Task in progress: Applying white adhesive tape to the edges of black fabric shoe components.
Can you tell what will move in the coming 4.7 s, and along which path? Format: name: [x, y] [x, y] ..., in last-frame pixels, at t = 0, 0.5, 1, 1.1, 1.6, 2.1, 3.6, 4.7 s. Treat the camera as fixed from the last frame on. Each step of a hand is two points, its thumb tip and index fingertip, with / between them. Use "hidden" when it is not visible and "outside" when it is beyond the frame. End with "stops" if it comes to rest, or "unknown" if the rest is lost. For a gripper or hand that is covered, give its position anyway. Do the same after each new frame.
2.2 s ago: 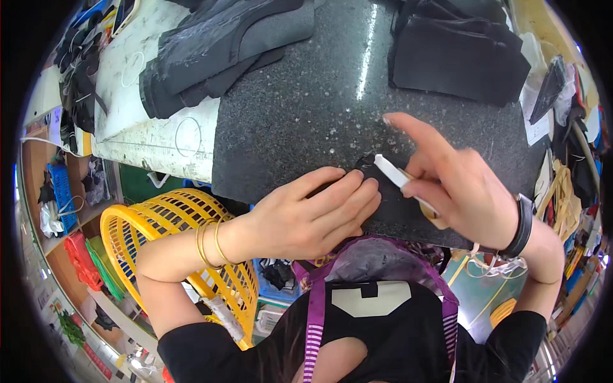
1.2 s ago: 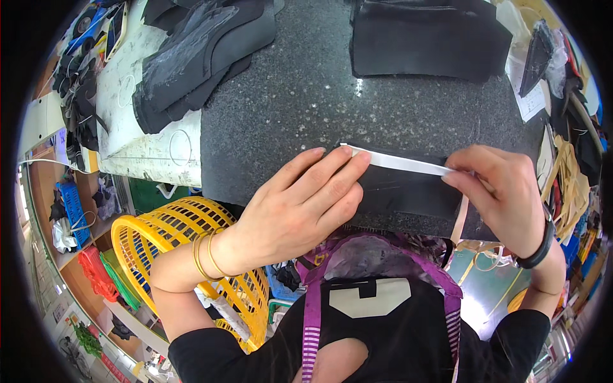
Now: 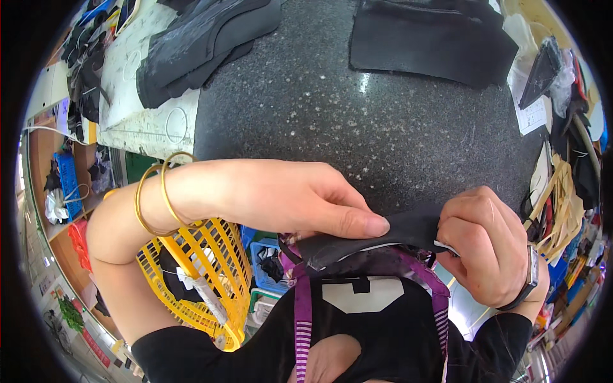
white adhesive tape with tan backing: [445, 247] [436, 167] hidden hidden hidden [463, 204] [574, 187] [370, 126]
black fabric shoe piece: [393, 235] [387, 197] [382, 199] [381, 200] [380, 200] [411, 195] [453, 58] [453, 58]
black fabric shoe piece: [196, 40] [196, 40] [196, 40] [196, 40] [196, 40] [196, 40] [199, 23] [361, 156]
left hand: [384, 230]/[340, 250] [354, 180]/[359, 162] [322, 184]/[343, 175] [332, 186]/[335, 190] [314, 200]/[329, 193] [367, 216]/[392, 185] [190, 40]/[191, 27] [331, 203]/[339, 164]
right hand: [442, 249]/[444, 229] [414, 226]/[430, 179] [428, 206]/[436, 205] [431, 205]/[438, 204] [429, 204]/[435, 206] [457, 188]/[467, 168] unknown

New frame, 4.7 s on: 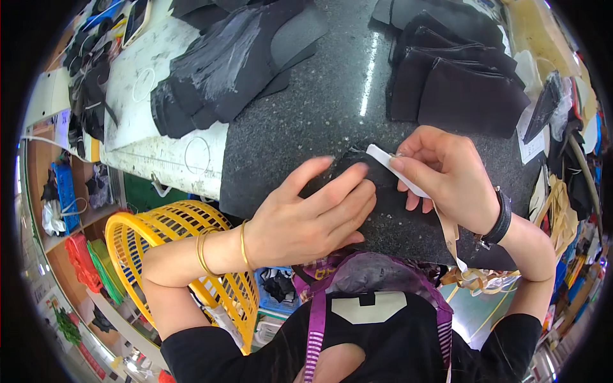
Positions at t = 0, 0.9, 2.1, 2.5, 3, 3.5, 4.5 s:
white adhesive tape with tan backing: [393, 165] [413, 171] [443, 264] [442, 258] [429, 196] [440, 232] [481, 232]
black fabric shoe piece: [383, 191] [401, 193] [400, 282] [395, 270] [420, 234] [396, 238] [384, 228]
left hand: [354, 235]/[363, 199] [347, 232]/[364, 196] [418, 257]/[395, 284] [387, 272]/[383, 257] [378, 231]/[391, 223] [359, 238]/[387, 219] [343, 206]/[367, 201]
right hand: [395, 163]/[399, 170] [453, 193]/[457, 184] [446, 265]/[448, 254] [429, 267]/[442, 245] [436, 208]/[433, 185] [433, 244]/[441, 225] [409, 251]/[410, 253]

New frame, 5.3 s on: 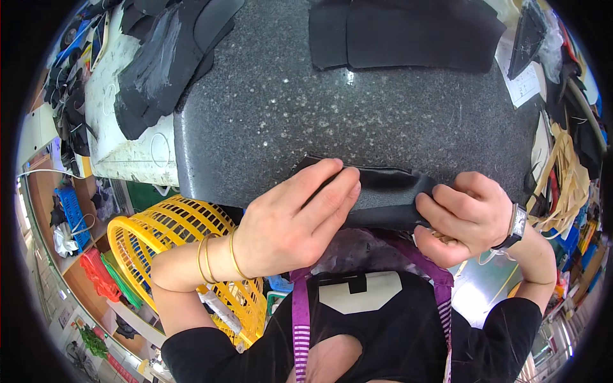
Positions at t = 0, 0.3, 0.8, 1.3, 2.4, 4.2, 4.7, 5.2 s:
white adhesive tape with tan backing: [441, 236] [439, 232] [495, 180] hidden hidden hidden hidden [587, 294]
black fabric shoe piece: [383, 194] [386, 203] [390, 198] [420, 118] hidden [404, 26] stops
left hand: [325, 213]/[353, 188] [333, 233]/[358, 199] [356, 239]/[383, 186] [371, 124]/[374, 100] unknown
right hand: [433, 223]/[426, 232] [441, 225]/[454, 223] [462, 189]/[478, 166] unknown

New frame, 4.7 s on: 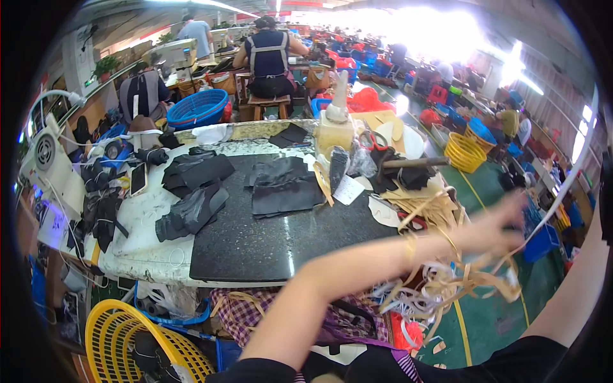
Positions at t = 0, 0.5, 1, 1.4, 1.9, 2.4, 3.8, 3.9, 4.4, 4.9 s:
white adhesive tape with tan backing: [463, 154] [494, 200] [346, 224] [312, 220] [301, 265] [294, 258] [310, 247] [318, 257] [324, 265] [317, 261]
black fabric shoe piece: [192, 213] [192, 213] [197, 208] [288, 257] [289, 273] [295, 270] [297, 258] [299, 257] [287, 282] [291, 272]
left hand: [515, 246]/[522, 207] [317, 262]/[321, 257] [191, 221]/[188, 212] [278, 263]/[278, 246] [267, 296]/[278, 279] [269, 295]/[280, 280] [292, 275]/[294, 247] [287, 260]/[290, 255] [288, 259]/[284, 305] [289, 288]/[281, 283]

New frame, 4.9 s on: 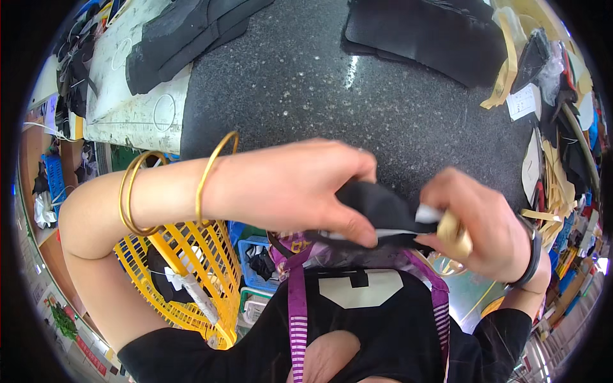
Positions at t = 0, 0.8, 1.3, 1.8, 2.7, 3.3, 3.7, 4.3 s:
white adhesive tape with tan backing: [436, 218] [418, 193] [422, 232] [481, 184] [451, 210] [444, 210] [500, 189] [433, 252]
black fabric shoe piece: [383, 215] [371, 178] [383, 188] [397, 203] [419, 201] [416, 208] [421, 198] [399, 187]
left hand: [364, 241]/[352, 206] [328, 158]/[363, 139] [336, 175]/[341, 177] [375, 243]/[401, 178] [381, 206]/[414, 167] [378, 220]/[407, 175] [380, 226]/[415, 170] [350, 255]/[378, 190]
right hand: [427, 241]/[428, 205] [431, 195]/[424, 168] [419, 204]/[430, 201] [415, 211]/[417, 206] [443, 208]/[451, 200] [442, 200]/[450, 192] [501, 148]/[517, 157] [439, 214]/[440, 209]

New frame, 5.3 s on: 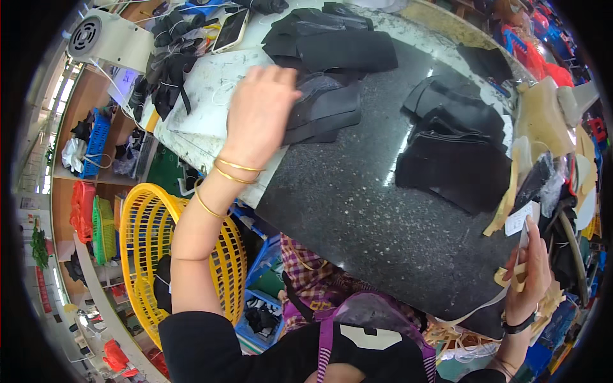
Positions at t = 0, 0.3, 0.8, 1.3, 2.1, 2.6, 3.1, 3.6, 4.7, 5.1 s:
white adhesive tape with tan backing: [519, 254] [505, 241] [518, 257] [497, 288] [410, 259] [395, 254] [415, 253] [434, 253] [436, 285] [423, 276]
black fabric shoe piece: [311, 101] [305, 109] [325, 135] [384, 184] [387, 264] [395, 267] [403, 268] [412, 275] [386, 292] [401, 284]
black fabric shoe piece: hidden hidden hidden [364, 124] [343, 125] stops
glue-streaked black fabric shoe piece: hidden hidden hidden [349, 210] [339, 169] stops
left hand: [292, 91]/[291, 81] [277, 108]/[272, 99] [302, 139]/[302, 132] [352, 181]/[356, 169] [352, 278]/[370, 255] [351, 282]/[368, 259] [346, 285]/[372, 256] [372, 296]/[417, 253] [383, 288]/[380, 273] [370, 280]/[384, 269]
right hand: [515, 259]/[527, 219] [510, 238]/[520, 194] [513, 267]/[544, 213] [499, 273]/[500, 266] [406, 244]/[406, 252] [424, 276]/[450, 280] [448, 275]/[446, 265] [438, 253]/[445, 249] [414, 313]/[432, 274] [424, 280]/[423, 260]

